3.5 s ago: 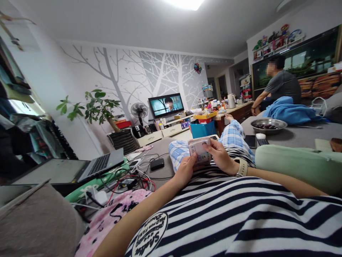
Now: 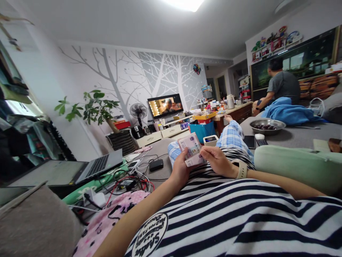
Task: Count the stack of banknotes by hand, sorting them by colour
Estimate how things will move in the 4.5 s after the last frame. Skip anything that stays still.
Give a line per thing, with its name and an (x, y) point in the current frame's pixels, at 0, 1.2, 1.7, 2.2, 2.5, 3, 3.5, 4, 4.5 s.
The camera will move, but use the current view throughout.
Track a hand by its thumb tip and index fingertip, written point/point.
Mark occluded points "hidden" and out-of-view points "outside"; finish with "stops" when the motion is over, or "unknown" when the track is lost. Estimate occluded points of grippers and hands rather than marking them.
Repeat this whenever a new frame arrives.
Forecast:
stack of purple and pink banknotes: (191, 150) (195, 155) (194, 156) stops
left hand: (187, 148)/(193, 146) (195, 153)/(195, 148) (191, 150)/(196, 145) (193, 151)/(197, 146) (192, 150)/(196, 146) (188, 148)/(194, 145) stops
right hand: (200, 152)/(204, 161) (201, 145)/(205, 148) (201, 148)/(205, 153) (201, 151)/(203, 155) (200, 151)/(202, 156) (199, 151)/(202, 157) (200, 154)/(205, 152) (201, 154)/(204, 157) (200, 157)/(204, 158)

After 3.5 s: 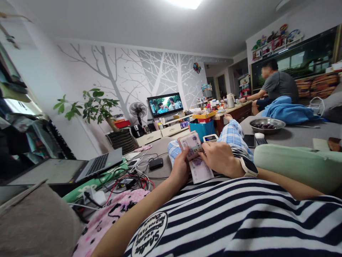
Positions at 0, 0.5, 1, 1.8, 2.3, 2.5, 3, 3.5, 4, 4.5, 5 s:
right hand: (200, 152)/(205, 150) (201, 152)/(204, 156) (199, 155)/(204, 156) (199, 146)/(207, 151) (200, 152)/(199, 156) (200, 152)/(200, 157) (200, 152)/(200, 158) (200, 152)/(203, 159) (202, 158)/(202, 167) (198, 146)/(205, 150) (200, 148)/(203, 153)

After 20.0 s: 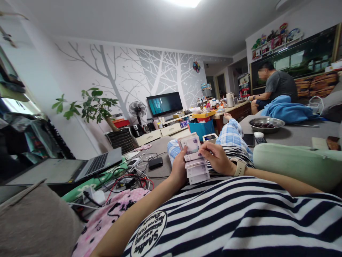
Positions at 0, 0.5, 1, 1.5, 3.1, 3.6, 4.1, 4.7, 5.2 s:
right hand: (201, 150)/(201, 155) (201, 151)/(201, 157) (201, 153)/(202, 162) (200, 144)/(205, 151) (201, 150)/(202, 156) (200, 151)/(202, 158) (201, 144)/(206, 149) (201, 144)/(205, 151) (200, 150)/(203, 154)

